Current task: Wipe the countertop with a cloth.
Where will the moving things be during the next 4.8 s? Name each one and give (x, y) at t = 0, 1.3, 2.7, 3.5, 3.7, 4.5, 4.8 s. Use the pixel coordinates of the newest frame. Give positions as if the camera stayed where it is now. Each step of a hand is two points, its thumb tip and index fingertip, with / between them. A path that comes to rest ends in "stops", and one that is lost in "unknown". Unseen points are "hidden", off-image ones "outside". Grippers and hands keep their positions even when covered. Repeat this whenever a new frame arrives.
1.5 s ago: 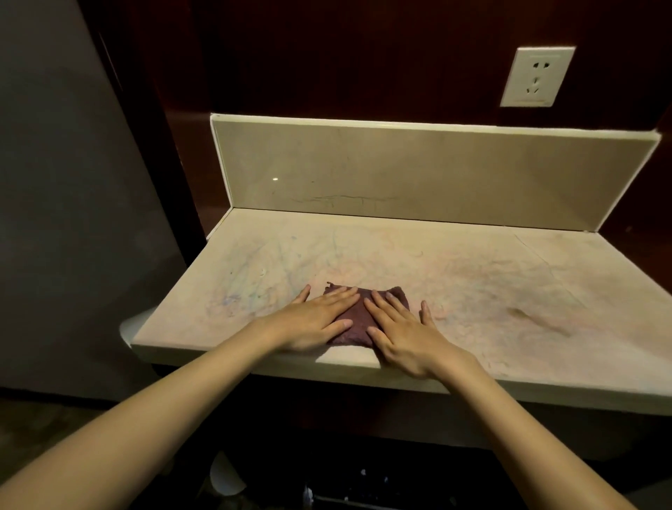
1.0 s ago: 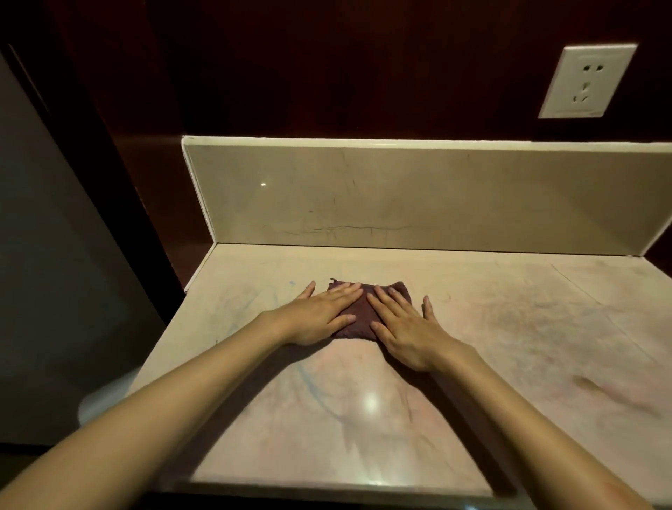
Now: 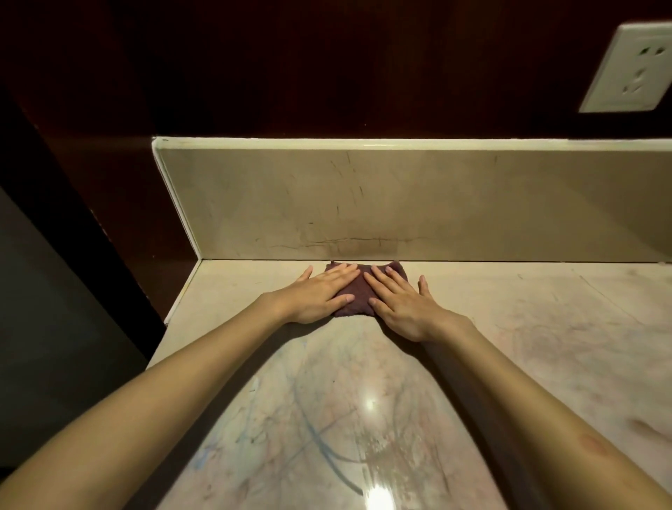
purple cloth: (363, 288) outside (303, 283) (293, 301) (284, 329) outside outside
left hand: (351, 294)/(358, 267) outside/(357, 503) (291, 286)/(301, 261) (279, 308)/(291, 278) (268, 337)/(279, 301) outside/(237, 506) outside
right hand: (370, 296)/(367, 269) outside (303, 286)/(305, 263) (296, 308)/(296, 280) (286, 338)/(286, 303) outside outside

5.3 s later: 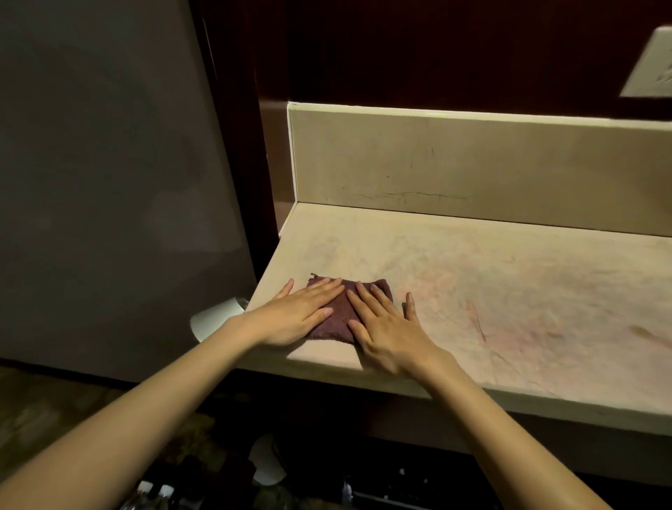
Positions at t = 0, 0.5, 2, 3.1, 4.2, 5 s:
purple cloth: (348, 308) (339, 246) (316, 239) (295, 355) (329, 251) (328, 217)
left hand: (331, 308)/(345, 284) (328, 242)/(340, 227) (305, 246)/(316, 225) (280, 374)/(298, 332) (319, 255)/(328, 234) (321, 221)/(328, 205)
right hand: (350, 316)/(348, 284) (340, 249)/(342, 229) (318, 242)/(315, 222) (298, 376)/(296, 328) (332, 254)/(330, 233) (330, 219)/(330, 203)

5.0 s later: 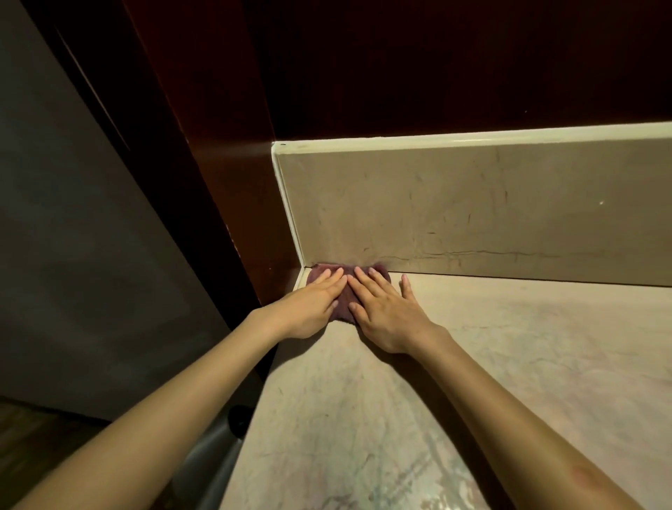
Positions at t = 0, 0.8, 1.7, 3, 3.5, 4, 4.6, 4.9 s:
purple cloth: (348, 291) (506, 304) (575, 314) (332, 330) (430, 346) (625, 376) (659, 392) (564, 386)
left hand: (338, 298)/(347, 270) (496, 310)/(498, 278) (562, 321)/(565, 289) (321, 342)/(330, 305) (419, 356)/(427, 317) (608, 384)/(614, 340) (642, 399)/(648, 354) (550, 395)/(561, 350)
right hand: (351, 299)/(349, 270) (517, 314)/(504, 279) (589, 325)/(575, 286) (338, 339)/(333, 301) (443, 357)/(431, 314) (649, 393)/(623, 339) outside/(661, 351) (584, 406)/(566, 347)

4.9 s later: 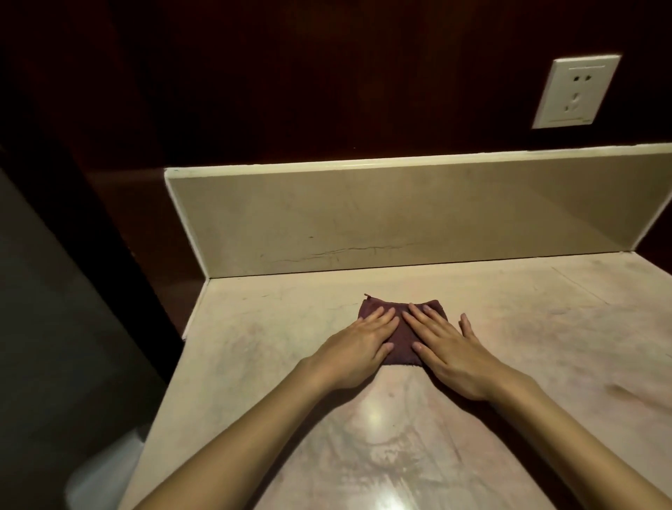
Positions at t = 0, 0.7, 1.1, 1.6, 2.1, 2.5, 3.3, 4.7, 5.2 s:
purple cloth: (402, 331) (209, 368) (206, 372) (271, 368) (421, 350) (493, 352) (367, 384) (283, 437) (465, 421)
left hand: (393, 339)/(400, 308) (196, 382)/(211, 340) (190, 386)/(204, 344) (264, 379)/(274, 337) (415, 360)/(420, 323) (485, 362)/(485, 324) (357, 399)/(370, 355) (274, 458)/(286, 399) (462, 439)/(461, 384)
right hand: (413, 341)/(403, 305) (207, 379)/(213, 338) (208, 381)/(206, 341) (282, 377)/(273, 337) (435, 359)/(418, 320) (527, 364)/(484, 322) (379, 396)/(368, 351) (296, 451)/(283, 394) (487, 440)/(459, 381)

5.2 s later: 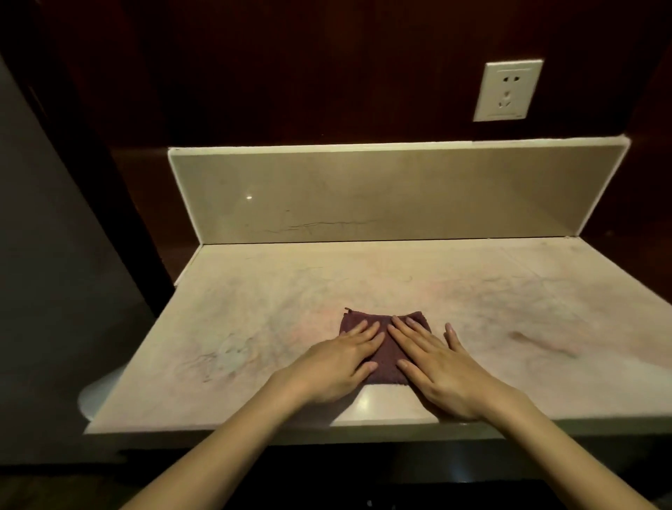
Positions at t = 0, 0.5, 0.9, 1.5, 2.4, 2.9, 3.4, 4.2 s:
purple cloth: (385, 347) (454, 355) (381, 367) (160, 392) (165, 400) (368, 396) (454, 389) (413, 292)
left hand: (380, 359)/(389, 323) (447, 366)/(454, 330) (374, 378)/(389, 337) (147, 413)/(175, 362) (142, 430)/(181, 370) (363, 425)/(371, 361) (464, 416)/(446, 356) (408, 299)/(413, 272)
right hand: (395, 356)/(387, 319) (465, 367)/(455, 326) (404, 388)/(388, 336) (146, 407)/(178, 361) (157, 425)/(180, 365) (390, 425)/(368, 356) (487, 411)/(440, 349) (423, 296)/(412, 271)

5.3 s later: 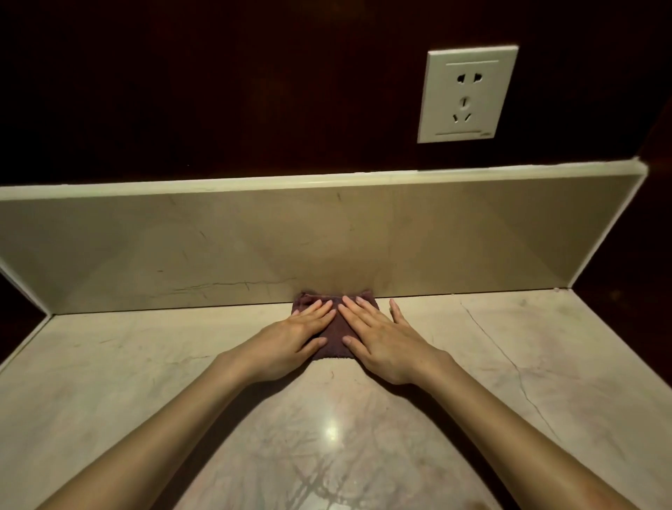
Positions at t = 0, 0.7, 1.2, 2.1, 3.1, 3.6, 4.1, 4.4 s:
purple cloth: (334, 325) (492, 316) (546, 312) (432, 340) (395, 359) (552, 352) (582, 351) (549, 363)
left hand: (327, 336)/(338, 302) (487, 324)/(488, 291) (542, 321)/(546, 292) (426, 357)/(432, 319) (390, 393)/(399, 347) (546, 372)/(555, 338) (571, 368)/(580, 336) (541, 381)/(547, 344)
right hand: (343, 334)/(338, 300) (505, 324)/(491, 291) (556, 323)/(551, 290) (444, 345)/(428, 310) (415, 376)/(404, 333) (574, 364)/(567, 327) (599, 364)/(594, 327) (570, 378)/(563, 333)

